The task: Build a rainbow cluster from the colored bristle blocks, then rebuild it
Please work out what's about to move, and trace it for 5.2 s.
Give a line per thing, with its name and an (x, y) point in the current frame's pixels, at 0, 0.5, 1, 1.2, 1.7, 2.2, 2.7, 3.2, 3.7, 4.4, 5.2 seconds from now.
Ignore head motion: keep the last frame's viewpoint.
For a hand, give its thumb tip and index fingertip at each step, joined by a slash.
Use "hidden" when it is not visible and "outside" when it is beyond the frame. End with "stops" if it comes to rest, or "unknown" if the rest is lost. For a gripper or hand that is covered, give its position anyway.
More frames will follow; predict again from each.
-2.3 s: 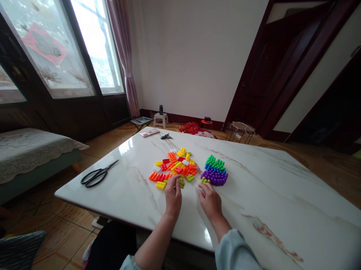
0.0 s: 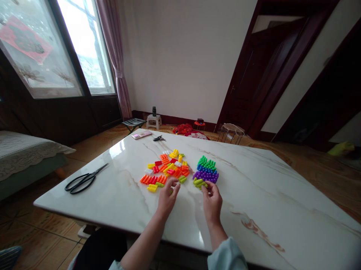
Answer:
olive green bristle block: hidden hidden (173, 194) (181, 199) (190, 194) (191, 191) (192, 188) (219, 184) (214, 184) stops
olive green bristle block: (183, 179) (183, 179) (183, 179) (183, 179) (183, 179) (181, 177) (182, 179) (183, 181) (184, 181) (183, 180) (195, 184)
left hand: (180, 184)/(179, 182) (174, 180)/(177, 181) (165, 177)/(173, 176) (166, 177)/(174, 176) (177, 180)/(180, 179) (183, 179)/(182, 176) (183, 180)/(183, 180) (184, 180)/(185, 180) (185, 181)/(185, 180) (187, 183)/(184, 179) (194, 186)/(194, 185)
right hand: (204, 185)/(205, 181) (210, 185)/(210, 181) (197, 189)/(198, 195) (179, 201)/(180, 185) (186, 191)/(187, 189) (187, 188)/(184, 189) (188, 189)/(187, 186) (222, 185)/(221, 180) (216, 187)/(216, 179) (221, 190)/(222, 181) (195, 189)/(195, 184)

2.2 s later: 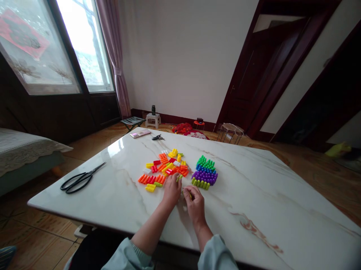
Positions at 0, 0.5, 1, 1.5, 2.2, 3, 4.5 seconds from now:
olive green bristle block: (190, 192) (190, 189) (218, 185) (213, 185) stops
olive green bristle block: (179, 178) (181, 180) (181, 181) (182, 182) (182, 181) (193, 185) (215, 184)
left hand: (181, 180)/(181, 177) (182, 181)/(181, 181) (183, 180)/(183, 180) (184, 181)/(184, 181) (185, 184)/(183, 179) (192, 187)/(193, 186) (183, 183)/(185, 183)
right hand: (185, 189)/(183, 190) (187, 190)/(185, 187) (221, 186)/(220, 181) (215, 188)/(215, 180) (219, 191)/(221, 182) (194, 190)/(194, 185) (188, 188)/(185, 194)

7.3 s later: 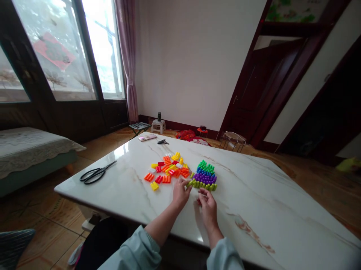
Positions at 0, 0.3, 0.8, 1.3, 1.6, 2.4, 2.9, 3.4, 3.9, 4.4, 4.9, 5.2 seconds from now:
olive green bristle block: hidden hidden hidden hidden hidden hidden hidden (184, 173) (193, 194) stops
left hand: (190, 186)/(192, 183) (192, 190)/(193, 185) (192, 188)/(190, 186) (188, 189)/(191, 187) (167, 182)/(167, 175) (175, 172)/(174, 170) (170, 171)/(174, 166) (183, 172)/(184, 173) (189, 180)/(192, 179) (188, 175)/(193, 175) (185, 176)/(187, 179) (185, 180)/(188, 180)
right hand: (200, 193)/(201, 190) (200, 193)/(201, 191) (198, 193)/(197, 191) (194, 195)/(193, 191) (194, 196)/(191, 196) (193, 196)/(191, 196) (193, 196)/(191, 197) (193, 193)/(192, 192) stops

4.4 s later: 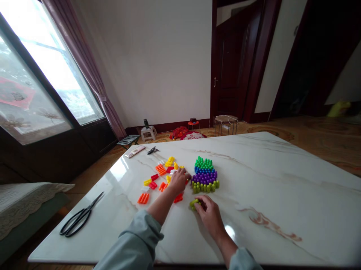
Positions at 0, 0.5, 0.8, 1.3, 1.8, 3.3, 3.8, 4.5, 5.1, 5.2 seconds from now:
olive green bristle block: (193, 203) (194, 204) (194, 204) (194, 205) (195, 204) (201, 192) stops
small olive green bristle block: hidden hidden hidden hidden (188, 194) (191, 197) (195, 197) (214, 189) (209, 191) (209, 191)
left hand: (185, 180)/(191, 178) (182, 184)/(186, 186) (183, 187)/(186, 186) (181, 189)/(185, 186) (188, 196)/(187, 194) (192, 199)/(193, 196) (192, 203)/(195, 196) (188, 202)/(190, 195) (189, 202)/(192, 198) (189, 202)/(192, 199)
right hand: (196, 203)/(194, 200) (195, 204)/(195, 198) (196, 205)/(195, 201) (196, 205)/(195, 201) (198, 203)/(195, 198) (205, 194)/(207, 198) (197, 200)/(195, 194) (215, 191)/(217, 188) (210, 193)/(212, 196) (210, 195)/(211, 197)

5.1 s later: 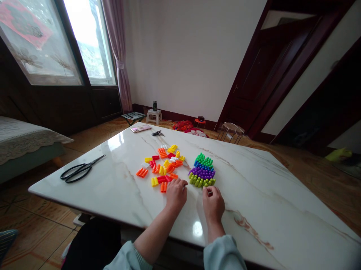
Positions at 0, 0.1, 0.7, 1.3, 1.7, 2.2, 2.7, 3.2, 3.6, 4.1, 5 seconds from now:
left hand: (184, 188)/(187, 186) (184, 189)/(187, 186) (188, 191)/(192, 188) (162, 181)/(165, 173) (161, 178)/(165, 178) stops
right hand: (206, 187)/(206, 190) (205, 189)/(204, 190) (192, 192)/(194, 200) (192, 192)/(195, 201) (192, 192)/(195, 201) (192, 194)/(195, 201) (186, 196)/(194, 201) (188, 195)/(194, 202) (188, 195)/(195, 202) (188, 195)/(191, 196) (190, 195)/(190, 193)

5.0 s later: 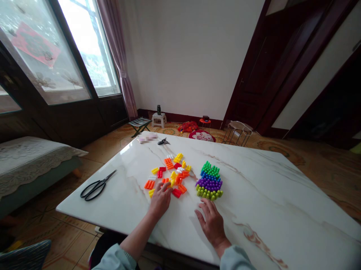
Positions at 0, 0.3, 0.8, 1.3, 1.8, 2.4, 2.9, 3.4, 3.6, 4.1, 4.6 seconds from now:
bunch of yellow bristle blocks: (178, 157) (178, 157) (178, 157) (178, 157) (178, 157) (178, 157) (182, 156) (184, 164) (185, 164) (184, 164) (184, 201)
left hand: (169, 192)/(174, 191) (175, 198)/(175, 187) (174, 203)/(177, 185) (174, 203)/(176, 184) (174, 197)/(171, 197) (170, 176)/(169, 166) (190, 162)/(186, 154) (184, 169)/(186, 162) (186, 169)/(185, 161) (188, 165)/(188, 163) (184, 190)/(190, 192)

